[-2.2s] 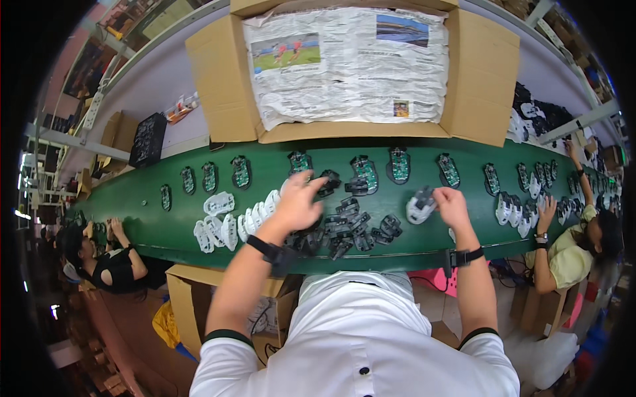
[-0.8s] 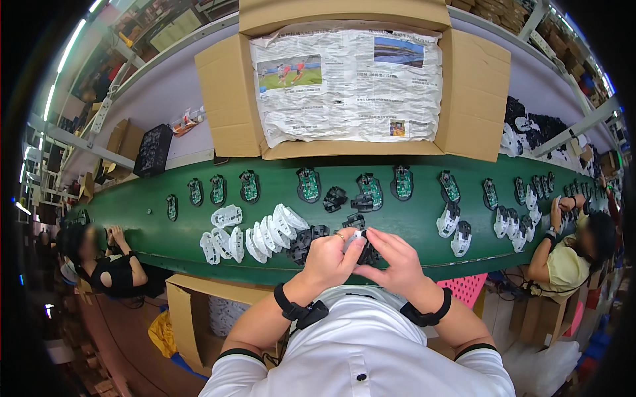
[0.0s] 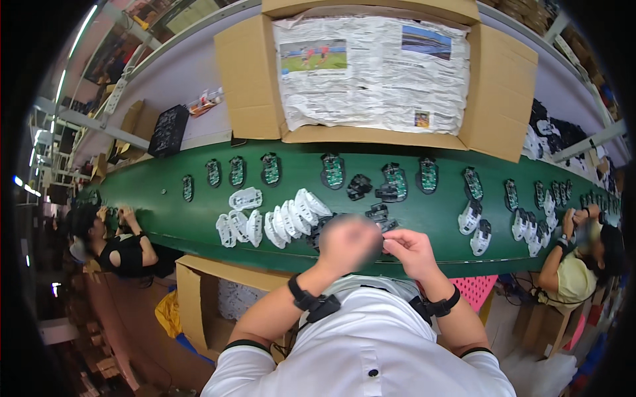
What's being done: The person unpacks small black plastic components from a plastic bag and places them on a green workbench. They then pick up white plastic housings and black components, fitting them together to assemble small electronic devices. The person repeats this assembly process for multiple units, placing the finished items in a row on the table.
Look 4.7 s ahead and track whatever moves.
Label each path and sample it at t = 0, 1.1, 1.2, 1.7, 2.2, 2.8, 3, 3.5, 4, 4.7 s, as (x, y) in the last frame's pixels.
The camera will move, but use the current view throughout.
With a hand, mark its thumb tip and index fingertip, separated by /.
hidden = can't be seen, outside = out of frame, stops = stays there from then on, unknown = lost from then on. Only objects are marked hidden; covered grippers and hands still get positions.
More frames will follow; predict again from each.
white plastic housing: (314, 203) (356, 244) (357, 261) (302, 188) (372, 222) (368, 224) (364, 227) (352, 244) (377, 249) (396, 249)
black plastic component: hidden (409, 233) (411, 228) (406, 227) (398, 224) (389, 222) (387, 224) (383, 243) (389, 256) (400, 241)
left hand: (372, 227)/(369, 236) (348, 241)/(350, 209) (349, 259)/(357, 236) (312, 200)/(304, 183) (377, 235)/(365, 208) (376, 236)/(365, 211) (369, 237)/(360, 214) (357, 259)/(351, 230) (374, 256)/(382, 235) (405, 237)/(396, 236)
right hand: (384, 244)/(380, 236) (409, 242)/(412, 224) (409, 234)/(418, 212) (413, 239)/(425, 222) (402, 242)/(408, 197) (383, 237)/(396, 198) (378, 241)/(394, 196) (360, 268)/(361, 238) (377, 269)/(391, 247) (410, 244)/(409, 237)

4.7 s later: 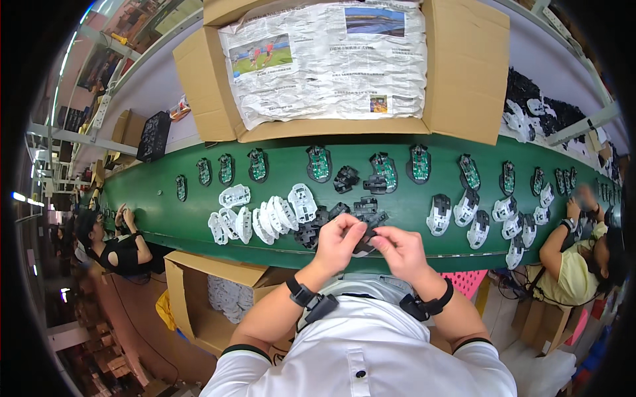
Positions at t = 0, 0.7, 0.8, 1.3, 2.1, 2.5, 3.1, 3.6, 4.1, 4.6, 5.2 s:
white plastic housing: (360, 245) (464, 227) stops
black plastic component: (368, 236) (466, 209) stops
white plastic housing: (302, 202) (302, 202) (284, 188) (307, 183) (322, 236) (341, 244) (354, 233) (441, 225) stops
black plastic component: hidden (366, 181) (365, 183) (358, 195) (330, 237) (359, 245) (343, 229) (441, 210) hidden hidden (444, 210)
left hand: (368, 233)/(361, 231) (287, 216)/(281, 205) (290, 207)/(285, 199) (312, 184)/(302, 177) (338, 232)/(331, 209) (357, 249)/(350, 220) (360, 194)/(356, 214) (403, 258)/(423, 233) (364, 241)/(369, 212) (317, 202)/(304, 203) (300, 189)/(295, 173)
right hand: (374, 241)/(374, 232) (368, 193)/(379, 179) (369, 193)/(380, 178) (366, 186)/(370, 177) (348, 246)/(348, 211) (353, 252)/(351, 221) (375, 220)/(370, 212) (454, 197)/(448, 201) (411, 191)/(407, 173) (394, 176)/(395, 169) (396, 224)/(404, 202)

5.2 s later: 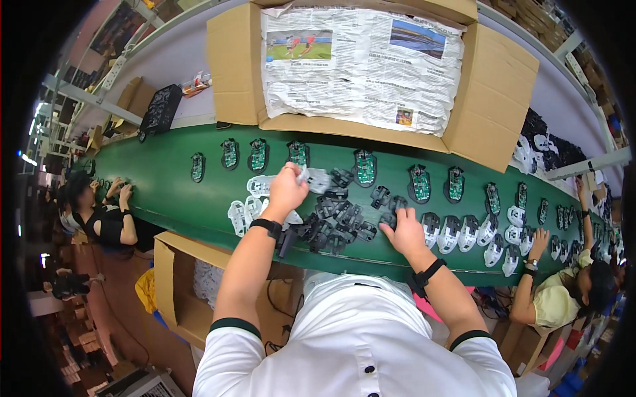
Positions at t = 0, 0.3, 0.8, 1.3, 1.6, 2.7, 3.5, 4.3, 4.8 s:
white plastic housing: (301, 175) (286, 178) (347, 228) (352, 244) (354, 235) (421, 251) stops
black plastic component: hidden hidden (370, 230) (373, 245) (371, 238) hidden hidden (434, 234) (434, 234)
white plastic housing: (318, 181) (326, 182) (326, 182) (326, 182) (326, 182) (326, 182) (341, 191) (363, 242) (362, 250)
black plastic component: (397, 203) (397, 203) (397, 203) (397, 203) (397, 203) (390, 205) (392, 208) (379, 237) (378, 233)
left hand: (302, 183)/(299, 167) (289, 191)/(288, 171) (337, 224)/(339, 215) (357, 239)/(358, 230) (354, 234)/(357, 216) (282, 211)/(278, 197) (343, 202)/(335, 178) (371, 249)/(372, 226) (368, 226)/(370, 223)
right hand: (387, 231)/(398, 211) (388, 242)/(380, 222) (370, 241)/(374, 203) (361, 252)/(359, 232) (357, 242)/(367, 225) (390, 219)/(390, 205) (388, 215)/(398, 196) (370, 247)/(373, 217) (362, 245)/(368, 237)

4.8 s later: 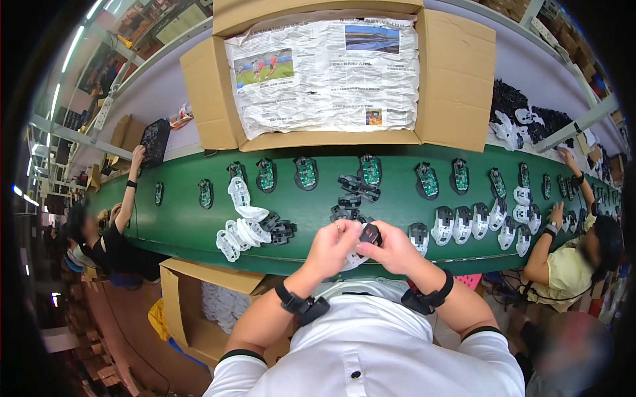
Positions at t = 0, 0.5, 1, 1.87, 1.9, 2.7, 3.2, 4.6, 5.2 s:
white plastic housing: (355, 253) (360, 238) (394, 250) hidden hidden (434, 224) stops
black plastic component: (370, 234) (373, 240) (401, 235) hidden hidden (423, 213) stops
white plastic housing: hidden hidden hidden (268, 208) (269, 207) (316, 231) (315, 242) (366, 249) (412, 212)
black plastic component: hidden hidden hidden hidden hidden hidden (359, 231) (374, 239) (428, 205)
left hand: (358, 229)/(362, 226) (364, 235)/(362, 228) (380, 243)/(381, 222) (276, 215)/(273, 203) (276, 212)/(273, 201) (329, 238)/(322, 220) (318, 236)/(311, 236) (371, 224)/(367, 232) (394, 252)/(407, 236)
right hand: (357, 249)/(362, 240) (360, 254)/(364, 239) (405, 236)/(404, 241) (390, 206)/(386, 193) (388, 207)/(384, 196) (361, 237)/(354, 222) (373, 235)/(361, 218) (381, 237)/(377, 236) (439, 206)/(433, 205)

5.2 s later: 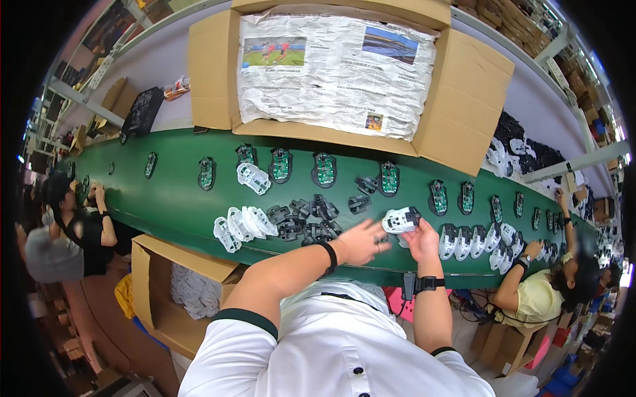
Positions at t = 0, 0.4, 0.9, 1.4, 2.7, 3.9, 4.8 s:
white plastic housing: (396, 221) (383, 252) (356, 248) stops
black plastic component: (412, 216) (388, 238) (394, 235) (400, 232) stops
white plastic housing: (253, 178) (253, 178) (253, 178) (267, 163) (269, 202) (269, 202) (288, 222)
white plastic housing: hidden hidden hidden hidden (297, 254) hidden (370, 249)
black plastic component: (360, 203) (360, 203) (352, 203) (329, 217) (298, 248) (370, 232) (370, 232)
white plastic housing: hidden hidden hidden hidden hidden (211, 172) (224, 159)
white plastic housing: hidden hidden hidden hidden (234, 218) (205, 181) (199, 190)
white plastic housing: (226, 234) (226, 234) (226, 234) (226, 234) (226, 234) (196, 201) (197, 210)
left hand: (371, 257)/(385, 243) (325, 246)/(337, 230) (290, 239)/(299, 223) (267, 175)/(266, 160) (307, 229)/(308, 238) (209, 202)/(203, 194) (285, 219)/(281, 205)
right hand: (421, 218)/(414, 215) (392, 228)/(388, 227) (352, 210)/(358, 200) (336, 230)/(340, 210) (316, 247)/(317, 241) (345, 231)/(349, 233) (341, 233)/(344, 217)

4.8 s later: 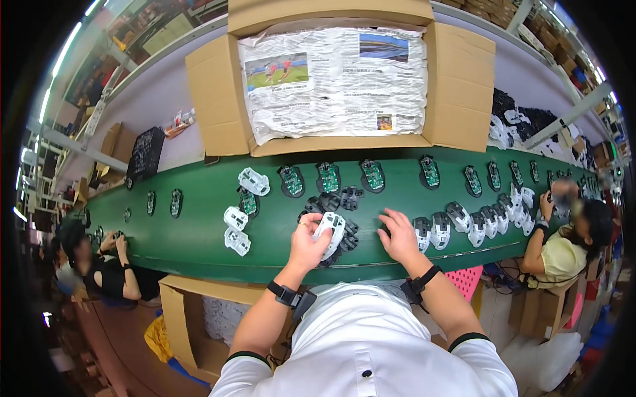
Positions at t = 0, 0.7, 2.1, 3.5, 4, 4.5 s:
white plastic housing: (330, 234) (338, 237) (395, 243) stops
black plastic component: (385, 229) (356, 233) hidden (409, 227) stops
white plastic housing: (253, 182) (253, 182) (250, 178) (309, 227) (334, 232) (342, 238)
black plastic component: hidden hidden hidden (376, 217) (358, 231) (358, 230)
left hand: (329, 231)/(320, 219) (347, 243)/(339, 224) (280, 195)/(277, 176) (315, 238)/(303, 214) (341, 243)/(333, 215) (356, 246)/(345, 223)
right hand: (382, 235)/(382, 218) (361, 245)/(361, 221) (386, 219)/(386, 202) (374, 226)/(380, 205) (351, 246)/(354, 213) (350, 248)/(349, 219)

